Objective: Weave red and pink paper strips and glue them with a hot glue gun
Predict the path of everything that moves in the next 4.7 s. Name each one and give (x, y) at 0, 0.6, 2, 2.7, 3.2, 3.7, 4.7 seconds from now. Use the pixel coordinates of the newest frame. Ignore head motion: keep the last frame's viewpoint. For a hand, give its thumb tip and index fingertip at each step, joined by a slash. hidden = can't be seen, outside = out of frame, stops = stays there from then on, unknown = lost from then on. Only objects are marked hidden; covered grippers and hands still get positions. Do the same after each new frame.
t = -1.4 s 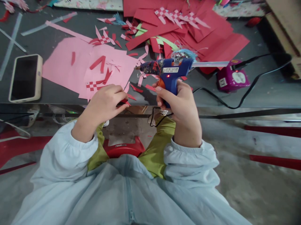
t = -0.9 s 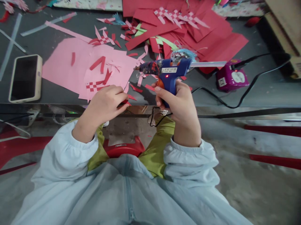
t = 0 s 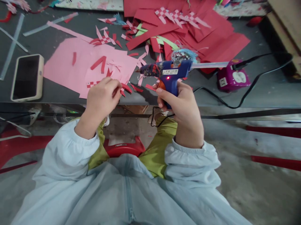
blue hot glue gun: (170, 74) (152, 86) (149, 87) (147, 86) (147, 86) (149, 86) (153, 87)
left hand: (117, 91)/(119, 90) (117, 88)/(120, 87) (116, 87)/(119, 84) (116, 87)/(120, 83) (116, 87)/(119, 83) (116, 86)/(119, 83) (114, 83)/(119, 84)
right hand: (154, 91)/(157, 90) (143, 100)/(149, 105) (139, 103)/(148, 108) (139, 101)/(148, 109) (138, 101)/(148, 109) (140, 102)/(149, 110) (144, 102)/(147, 104)

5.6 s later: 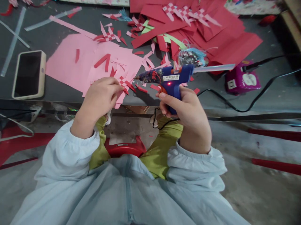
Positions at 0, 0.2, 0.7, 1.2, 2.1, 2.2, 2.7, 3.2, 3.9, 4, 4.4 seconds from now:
blue hot glue gun: (170, 79) (170, 80) (167, 81) (166, 81) (167, 81) (166, 81) (166, 81) (166, 82) (212, 63) (226, 61) (212, 64)
right hand: (156, 95)/(161, 99) (155, 95)/(161, 99) (154, 96)/(161, 99) (154, 96)/(160, 101) (155, 96)/(160, 101) (154, 97)/(160, 101) (155, 97)/(158, 100) (154, 96)/(157, 101) (184, 77)/(182, 82) (192, 75)/(189, 80) (183, 78)/(181, 82)

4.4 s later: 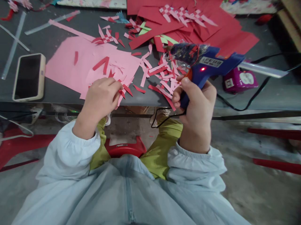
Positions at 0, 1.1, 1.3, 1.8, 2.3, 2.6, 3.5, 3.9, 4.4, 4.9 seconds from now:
blue hot glue gun: (207, 64) (195, 64) (195, 64) (194, 64) (193, 65) (192, 65) (189, 67) (171, 77) (164, 82) (154, 87)
left hand: (117, 91)/(120, 92) (116, 101)/(125, 103) (110, 100)/(122, 99) (116, 96)/(127, 90) (116, 99)/(128, 91) (117, 99)/(129, 96) (123, 92)/(127, 89) (124, 91)/(130, 88) (125, 90)/(126, 88) (121, 89)/(126, 88)
right hand: (179, 78)/(177, 82) (171, 79)/(173, 84) (171, 79)/(172, 83) (169, 79)/(173, 84) (169, 80)/(172, 85) (168, 80)/(171, 85) (167, 80)/(171, 88) (155, 93)/(162, 96) (153, 98)/(157, 101) (146, 99)/(152, 105)

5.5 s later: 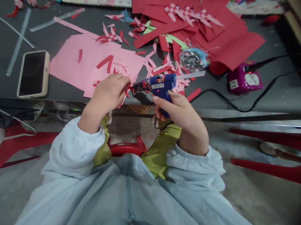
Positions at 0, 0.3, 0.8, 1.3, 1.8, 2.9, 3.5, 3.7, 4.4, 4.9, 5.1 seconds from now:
blue hot glue gun: (159, 86) (159, 86) (158, 86) (160, 87) (160, 87) (163, 88) (163, 87) (161, 87) (176, 77) stops
left hand: (125, 88)/(130, 86) (123, 88)/(129, 86) (124, 87)/(130, 83) (126, 90)/(128, 87) (130, 91)/(126, 88) (128, 86)/(126, 86) (128, 86)/(125, 86) (127, 87)/(125, 86) (123, 92)/(128, 89) stops
right hand: (150, 98)/(157, 107) (150, 99)/(158, 107) (149, 98)/(157, 106) (150, 99)/(159, 108) (151, 98)/(158, 109) (154, 100)/(161, 108) (155, 99)/(163, 106) (154, 99)/(160, 105) (162, 88)/(165, 95) stops

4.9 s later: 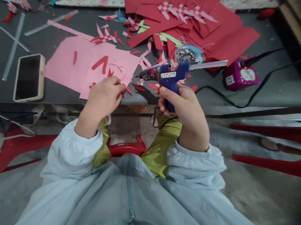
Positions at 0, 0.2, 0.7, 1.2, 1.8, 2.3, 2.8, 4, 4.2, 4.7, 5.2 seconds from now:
blue hot glue gun: (168, 76) (168, 76) (166, 77) (165, 77) (166, 77) (166, 76) (166, 76) (200, 65) (206, 64) (213, 63) (209, 65)
left hand: (119, 93)/(124, 90) (120, 94)/(124, 90) (122, 95)/(125, 91) (121, 96)/(126, 90) (120, 95)/(124, 88) (120, 94)/(124, 91) (122, 95)/(127, 92) (125, 86)/(125, 86) (133, 89)/(130, 87) (127, 85)/(125, 88) (130, 89)/(126, 93)
right hand: (155, 87)/(159, 95) (155, 88)/(158, 95) (153, 88)/(157, 95) (153, 88)/(156, 95) (153, 88)/(156, 95) (153, 89)/(156, 95) (154, 89)/(157, 95) (182, 75)/(176, 86) (189, 73)/(178, 86) (197, 70)/(181, 87) (193, 72)/(180, 87)

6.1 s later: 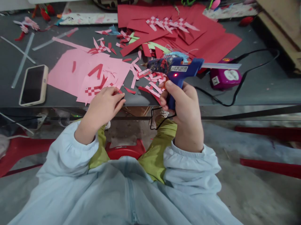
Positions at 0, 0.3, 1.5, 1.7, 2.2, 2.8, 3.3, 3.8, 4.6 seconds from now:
blue hot glue gun: (178, 70) (179, 70) (174, 70) (173, 71) (171, 70) (169, 67) (185, 63) (182, 64) (170, 67)
red and pink woven paper fish: (118, 94) (115, 91) (114, 88) (111, 85) (103, 80) (123, 93) (137, 84) (134, 85) (125, 91)
left hand: (123, 100)/(123, 98) (116, 94)/(116, 94) (116, 89)/(112, 92) (114, 85)/(110, 91) (111, 77)/(108, 85) (128, 96)/(125, 100) (125, 99)/(125, 102) (131, 91)/(128, 95) (133, 95)/(129, 98)
right hand: (162, 79)/(162, 88) (164, 78)/(162, 88) (159, 78)/(159, 88) (159, 78)/(157, 89) (157, 78)/(156, 88) (140, 89)/(153, 84) (151, 81)/(163, 80) (150, 82)/(160, 79) (139, 87)/(150, 81)

